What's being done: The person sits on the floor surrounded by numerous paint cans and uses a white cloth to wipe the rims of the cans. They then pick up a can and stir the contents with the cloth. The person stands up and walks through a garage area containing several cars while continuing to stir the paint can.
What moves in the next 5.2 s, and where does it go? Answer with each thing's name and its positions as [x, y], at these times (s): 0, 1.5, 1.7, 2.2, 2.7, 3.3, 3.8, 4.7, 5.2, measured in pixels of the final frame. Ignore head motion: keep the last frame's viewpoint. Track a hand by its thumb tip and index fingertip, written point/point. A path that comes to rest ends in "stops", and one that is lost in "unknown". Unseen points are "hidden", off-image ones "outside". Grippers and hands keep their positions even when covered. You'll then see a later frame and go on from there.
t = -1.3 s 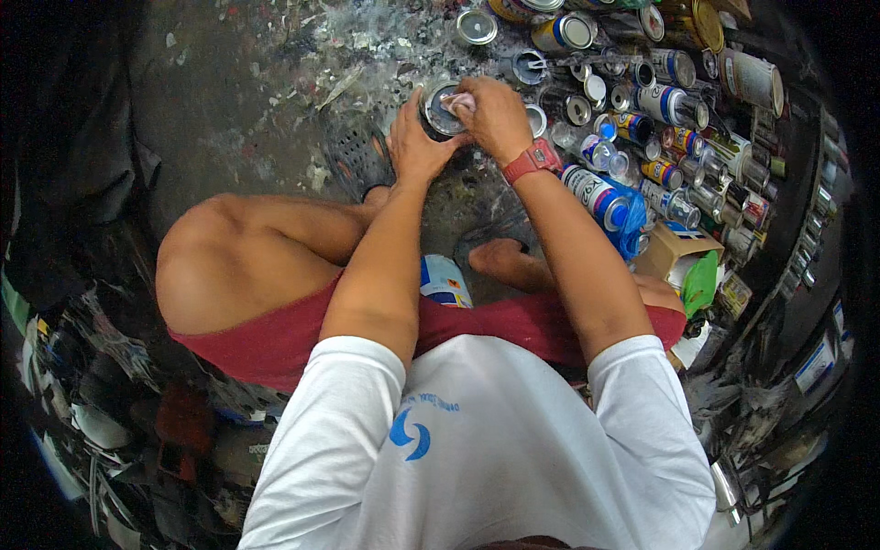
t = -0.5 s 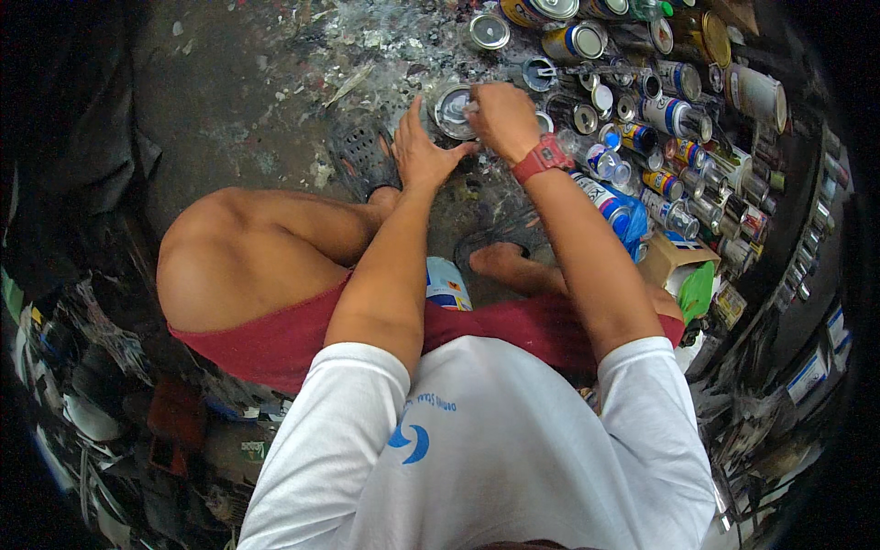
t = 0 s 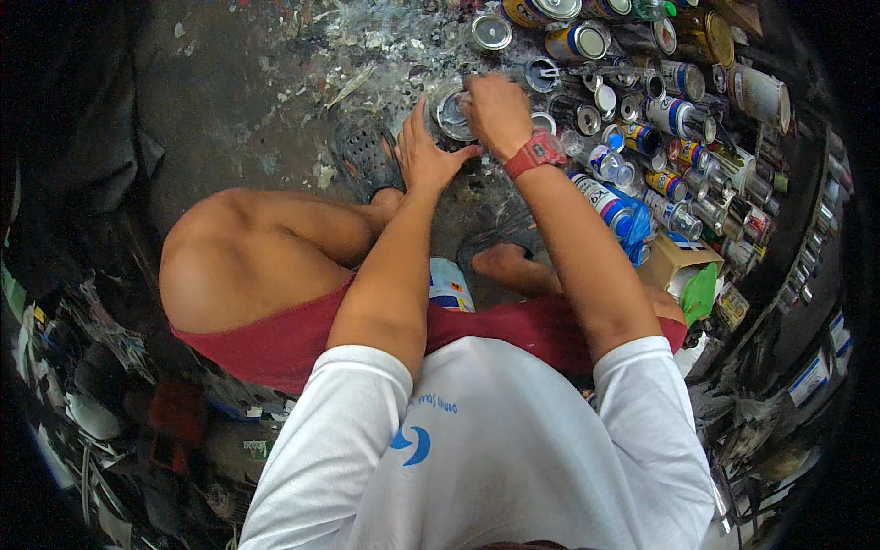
small open metal can of gray paint: [455, 115] [454, 114] [455, 114] [454, 115] [453, 116] [458, 112] [478, 87] hidden hidden
small white cloth with stirrer: [465, 100] [468, 117] [471, 102] [475, 108] [461, 104] [474, 96] [489, 88] hidden hidden
right hand: [466, 100]/[472, 93] [469, 116]/[477, 106] [470, 102]/[478, 94] [475, 107]/[483, 102] [465, 105]/[468, 98] [476, 97]/[482, 88] [497, 89]/[494, 79] unknown

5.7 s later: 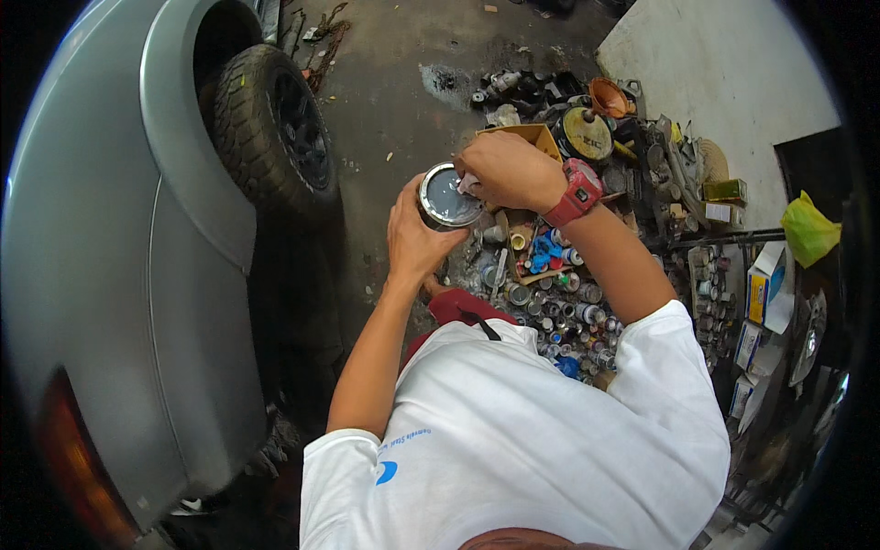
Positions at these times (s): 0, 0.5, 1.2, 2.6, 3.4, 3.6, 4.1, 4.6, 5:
small open metal can of gray paint: [450, 197] [417, 42] outside outside outside outside outside stops
small white cloth with stirrer: [469, 183] [421, 12] outside outside outside outside outside outside outside
left hand: [464, 228]/[425, 178] [427, 62]/[394, 30] outside outside outside outside outside outside outside
right hand: [470, 182]/[468, 172] [419, 16]/[421, 10] outside outside outside outside outside outside outside

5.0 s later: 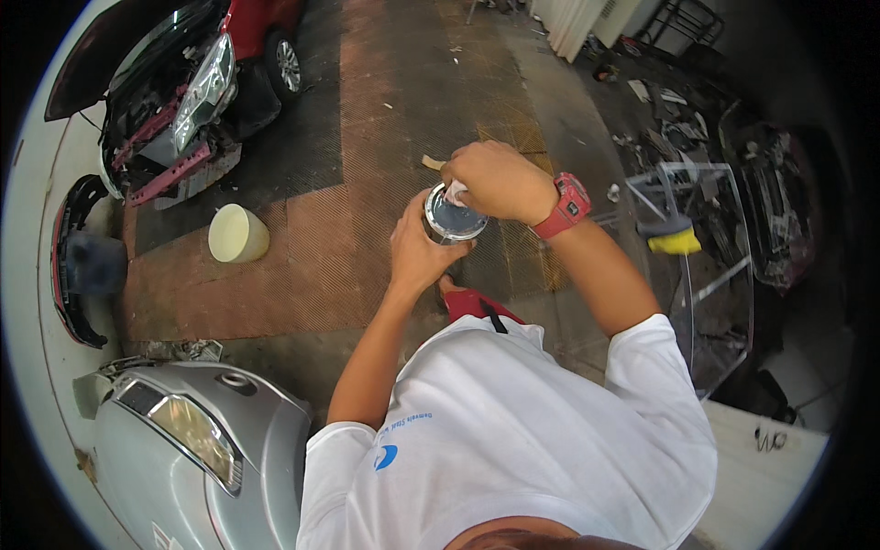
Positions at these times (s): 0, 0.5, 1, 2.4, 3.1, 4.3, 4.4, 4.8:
small open metal can of gray paint: [455, 213] [381, 50] outside outside outside outside outside outside
small white cloth with stirrer: [455, 192] [384, 41] outside outside outside outside outside outside
left hand: [469, 245]/[431, 194] [395, 62]/[366, 43] outside outside outside outside outside outside
right hand: [460, 194]/[454, 187] [390, 35]/[389, 31] outside outside outside outside outside outside

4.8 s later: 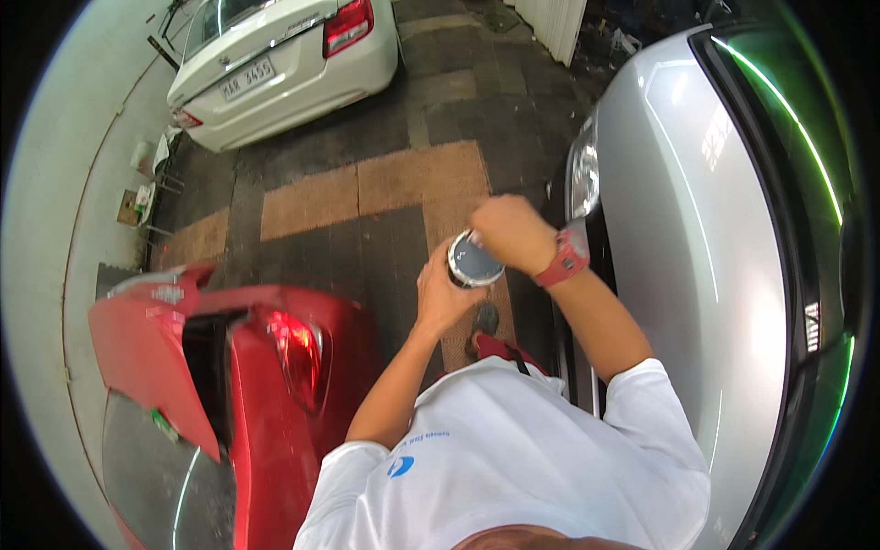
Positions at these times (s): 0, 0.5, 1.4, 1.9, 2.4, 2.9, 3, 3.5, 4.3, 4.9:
small open metal can of gray paint: [474, 260] [439, 88] outside outside outside outside outside outside outside outside
small white cloth with stirrer: [477, 238] [445, 79] outside outside outside outside outside outside outside outside
left hand: [485, 288]/[452, 241] [453, 104]/[424, 80] outside outside outside outside outside outside outside outside
right hand: [477, 236]/[481, 231] [448, 76]/[448, 73] outside outside outside outside outside outside outside outside

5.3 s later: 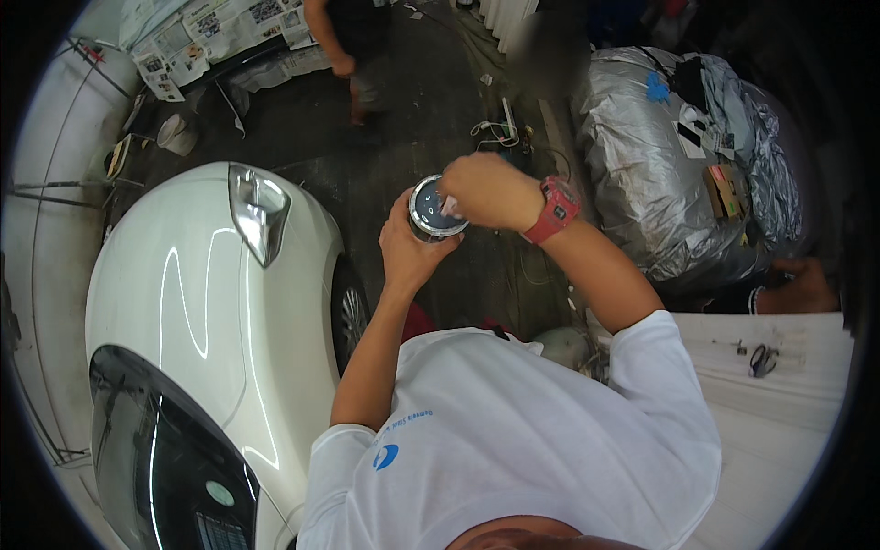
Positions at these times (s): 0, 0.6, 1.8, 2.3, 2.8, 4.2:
small open metal can of gray paint: [437, 209] [404, 45] outside outside outside outside
small white cloth with stirrer: [450, 206] [403, 30] outside outside outside outside
left hand: [455, 235]/[416, 192] [410, 60]/[392, 35] outside outside outside outside
right hand: [458, 208]/[456, 200] [406, 31]/[409, 29] outside outside outside outside

